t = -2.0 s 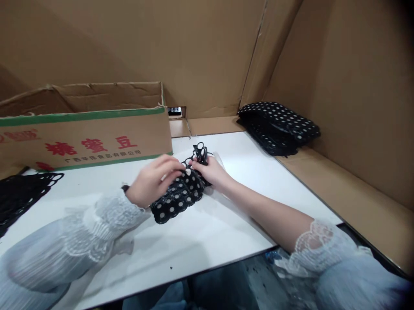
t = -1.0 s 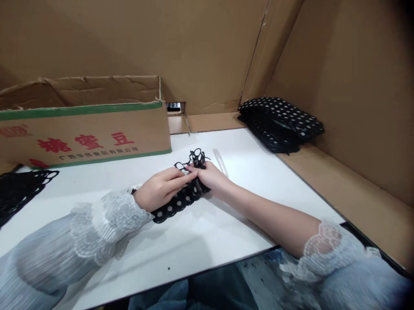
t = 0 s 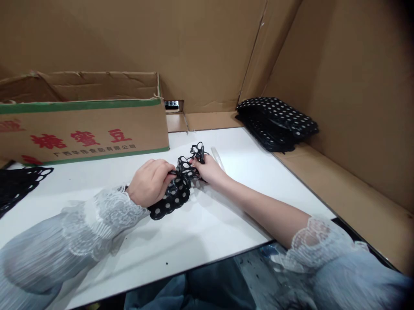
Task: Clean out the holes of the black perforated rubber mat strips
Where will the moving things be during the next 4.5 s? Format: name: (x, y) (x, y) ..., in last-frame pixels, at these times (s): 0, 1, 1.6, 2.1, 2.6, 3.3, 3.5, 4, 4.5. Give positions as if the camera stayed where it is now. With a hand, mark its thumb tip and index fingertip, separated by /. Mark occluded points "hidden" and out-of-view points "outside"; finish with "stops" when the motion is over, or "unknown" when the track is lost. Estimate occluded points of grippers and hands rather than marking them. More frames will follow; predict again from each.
black perforated rubber mat strip: (181, 183) (187, 182) (186, 170) (186, 180) (186, 166) (185, 175) (184, 175) (187, 170) (184, 173)
left hand: (169, 174)/(173, 171) (189, 185)/(196, 179) (194, 194)/(198, 189) (181, 179)/(176, 178) unknown
right hand: (193, 159)/(193, 160) (188, 161)/(192, 163) (187, 153)/(189, 169) (190, 157)/(195, 163) (190, 152)/(191, 158) (182, 166)/(176, 170) (181, 167)/(175, 173) (188, 156)/(182, 157) (183, 161)/(180, 162)

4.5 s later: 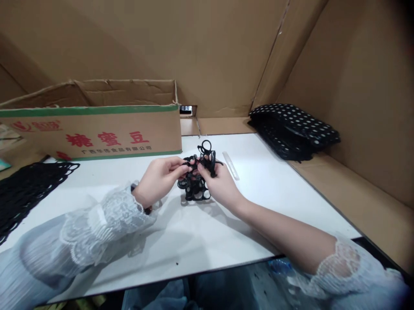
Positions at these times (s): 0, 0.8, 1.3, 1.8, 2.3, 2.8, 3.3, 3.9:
black perforated rubber mat strip: (197, 176) (199, 178) (200, 179) (196, 173) (202, 169) (200, 172) (193, 179) (188, 161)
left hand: (190, 166)/(190, 171) (190, 173)/(192, 182) (193, 171)/(192, 182) (181, 160)/(182, 168) unknown
right hand: (197, 163)/(193, 164) (198, 162)/(197, 170) (199, 163)/(198, 172) (197, 159)/(199, 167) (208, 153)/(210, 162) (204, 157)/(196, 159) (202, 156)/(195, 161) (205, 156)/(211, 135)

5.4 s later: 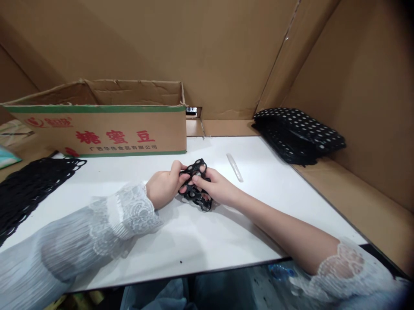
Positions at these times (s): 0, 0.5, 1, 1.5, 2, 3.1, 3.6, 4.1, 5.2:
black perforated rubber mat strip: (196, 185) (195, 186) (196, 184) (198, 185) (194, 183) (195, 196) (189, 192) (192, 193) (190, 196)
left hand: (186, 174)/(185, 169) (185, 170)/(181, 179) (161, 149)/(160, 160) (192, 179)/(189, 181) (180, 160)/(178, 166) (192, 180)/(196, 172) (182, 163)/(184, 171) (123, 96)/(120, 107) (187, 183)/(196, 171)
right hand: (192, 177)/(188, 179) (192, 176)/(190, 179) (195, 177)/(192, 181) (194, 175)/(195, 178) (195, 174)/(197, 176) (191, 182)/(186, 183) (190, 180)/(188, 182) (191, 184)/(187, 187) (190, 181)/(189, 188)

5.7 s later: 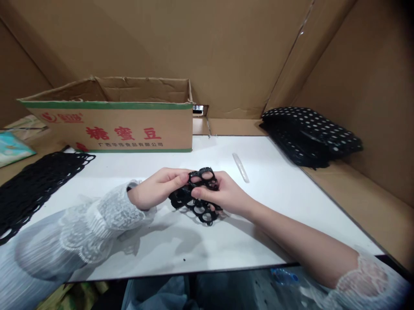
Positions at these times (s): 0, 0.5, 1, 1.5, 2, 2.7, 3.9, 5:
left hand: (191, 176)/(205, 179) (190, 178)/(201, 174) (189, 185)/(194, 171) (184, 167)/(189, 175) (193, 187)/(197, 179) (146, 132)/(155, 139) (200, 169)/(212, 173) (201, 174)/(216, 177)
right hand: (192, 190)/(190, 187) (193, 184)/(190, 183) (191, 196)/(188, 193) (194, 190)/(184, 190) (193, 194)/(194, 198) (191, 194)/(187, 200) (197, 181)/(191, 188) (196, 185)/(198, 194)

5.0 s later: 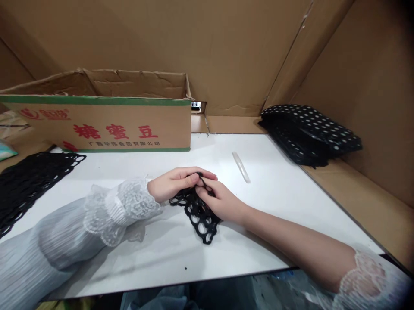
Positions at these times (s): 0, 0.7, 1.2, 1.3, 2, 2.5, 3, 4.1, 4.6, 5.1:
black perforated rubber mat strip: (197, 207) (196, 200) (197, 196) (201, 199) (197, 204) (199, 204) (201, 204) (206, 207) (203, 209) (202, 209)
left hand: (203, 176)/(218, 178) (104, 67)/(98, 65) (193, 170)/(194, 154) (201, 190)/(202, 166) (199, 177)/(205, 162) (197, 176)/(206, 167) (197, 184)/(205, 163) (195, 178)/(205, 172) (192, 177)/(201, 174) (187, 173)/(193, 172)
right hand: (196, 187)/(199, 196) (196, 185)/(195, 190) (199, 182)/(198, 184) (199, 181)/(197, 182) (199, 187)/(193, 186) (197, 186)/(197, 190) (200, 186)/(198, 190) (202, 183)/(200, 185) (199, 182)/(197, 190) (198, 185)/(192, 191)

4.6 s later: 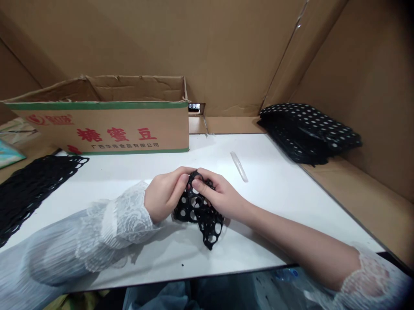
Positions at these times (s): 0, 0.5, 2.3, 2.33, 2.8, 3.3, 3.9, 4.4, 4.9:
black perforated rubber mat strip: (199, 208) (199, 208) (200, 201) (200, 201) (201, 197) (197, 204) (198, 204) (197, 194) (199, 192)
left hand: (188, 177)/(198, 174) (184, 173)/(190, 172) (114, 70)/(121, 77) (120, 75)/(124, 79) (203, 190)/(196, 171) (191, 178)/(202, 171) (194, 176)/(196, 175) (182, 154)/(184, 159) (121, 88)/(117, 78)
right hand: (194, 182)/(193, 189) (194, 184)/(188, 190) (194, 195)/(196, 184) (194, 194)/(196, 184) (198, 178)/(200, 180) (197, 179)/(199, 181) (197, 179)/(197, 180) (201, 172)/(200, 171) (199, 176)/(204, 177)

